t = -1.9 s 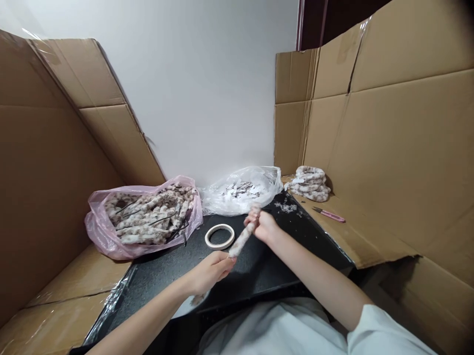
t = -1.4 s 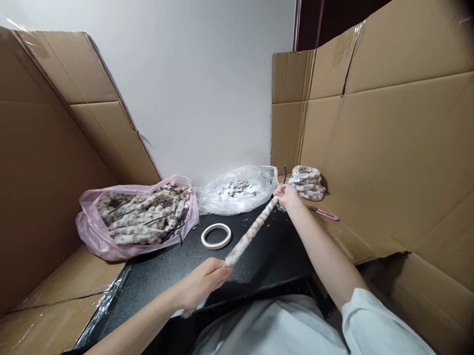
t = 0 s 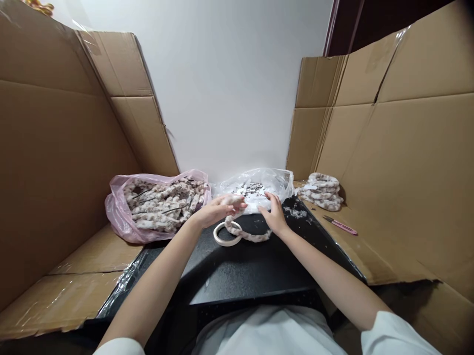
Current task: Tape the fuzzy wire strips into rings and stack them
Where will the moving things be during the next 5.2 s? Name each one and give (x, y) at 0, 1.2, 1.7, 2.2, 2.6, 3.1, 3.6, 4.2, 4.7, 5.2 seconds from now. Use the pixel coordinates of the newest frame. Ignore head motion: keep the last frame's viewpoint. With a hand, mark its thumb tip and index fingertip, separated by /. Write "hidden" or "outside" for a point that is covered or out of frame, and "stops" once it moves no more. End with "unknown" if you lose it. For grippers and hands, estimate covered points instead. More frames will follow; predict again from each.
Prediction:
white and brown fuzzy wire strip: (237, 232) (237, 239) (241, 241) stops
left hand: (234, 208)/(242, 200) (236, 203)/(243, 208) (243, 208)/(252, 216) (248, 211)/(256, 215) (250, 212)/(255, 211) (242, 206)/(244, 213) (247, 211)/(250, 216) (249, 211)/(253, 215) stops
right hand: (258, 209)/(262, 198) (241, 220)/(242, 231) (240, 219)/(238, 226) (242, 217)/(242, 224) (245, 214)/(244, 220) (240, 222)/(239, 227) (243, 225)/(244, 228) (246, 224)/(243, 224) (246, 224)/(245, 225) (244, 221)/(243, 218)

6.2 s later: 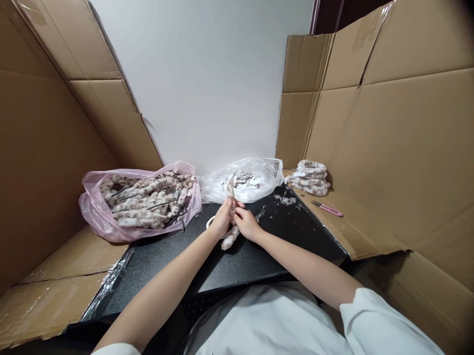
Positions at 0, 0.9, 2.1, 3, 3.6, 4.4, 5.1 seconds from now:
left hand: (233, 198)/(236, 205) (235, 200)/(241, 204) (237, 200)/(244, 205) (245, 204)/(241, 213) (243, 203)/(239, 213) (245, 206)/(241, 215) (248, 207)/(247, 218)
right hand: (234, 216)/(233, 220) (234, 213)/(233, 217) (233, 208)/(232, 209) (243, 196)/(240, 199) (239, 202)/(235, 206) (242, 205)/(243, 204) (242, 215)/(243, 211)

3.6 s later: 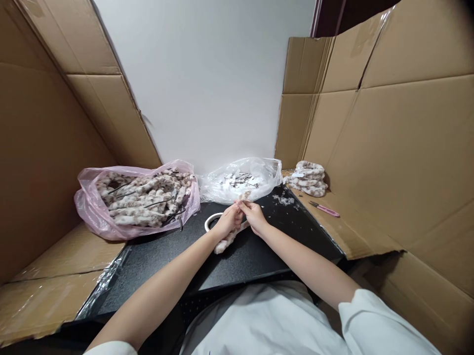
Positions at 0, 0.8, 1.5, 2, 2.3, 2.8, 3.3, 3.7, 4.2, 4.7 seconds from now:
left hand: (242, 202)/(238, 212) (243, 205)/(240, 214) (247, 206)/(246, 218) (244, 208)/(239, 215) stops
right hand: (237, 201)/(234, 206) (240, 204)/(242, 203) (241, 214)/(242, 211) (243, 209)/(244, 206) (241, 212)/(243, 210) (237, 215)/(240, 213) (241, 208)/(243, 206) (240, 211)/(241, 207) (243, 212)/(242, 211) (239, 214)/(235, 207)

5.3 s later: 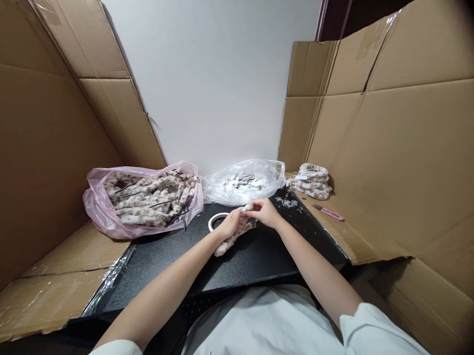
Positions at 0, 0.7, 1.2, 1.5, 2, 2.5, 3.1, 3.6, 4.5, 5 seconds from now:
right hand: (242, 214)/(244, 212) (244, 215)/(242, 213) (244, 212)/(245, 209) (241, 214)/(244, 212) (245, 213)/(245, 214) (244, 211)/(245, 209) (237, 214)/(242, 212) (243, 212)/(244, 213) (245, 209)/(246, 209) (247, 206)/(246, 201)

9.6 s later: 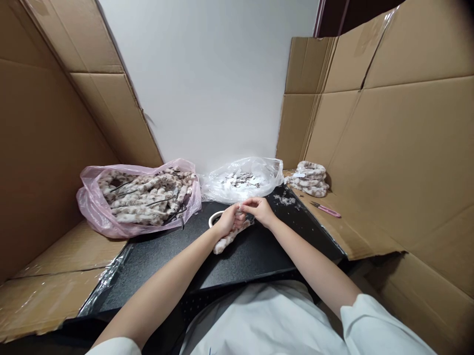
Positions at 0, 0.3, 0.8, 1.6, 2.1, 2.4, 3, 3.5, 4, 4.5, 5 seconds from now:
right hand: (239, 208)/(241, 207) (238, 207)/(239, 206) (238, 209)/(238, 210) (244, 203)/(243, 205) (240, 206)/(240, 209) (242, 207)/(241, 211) (242, 207)/(243, 204) (241, 205)/(242, 205) (243, 208)/(247, 206) (250, 203)/(252, 203) (254, 197)/(257, 197)

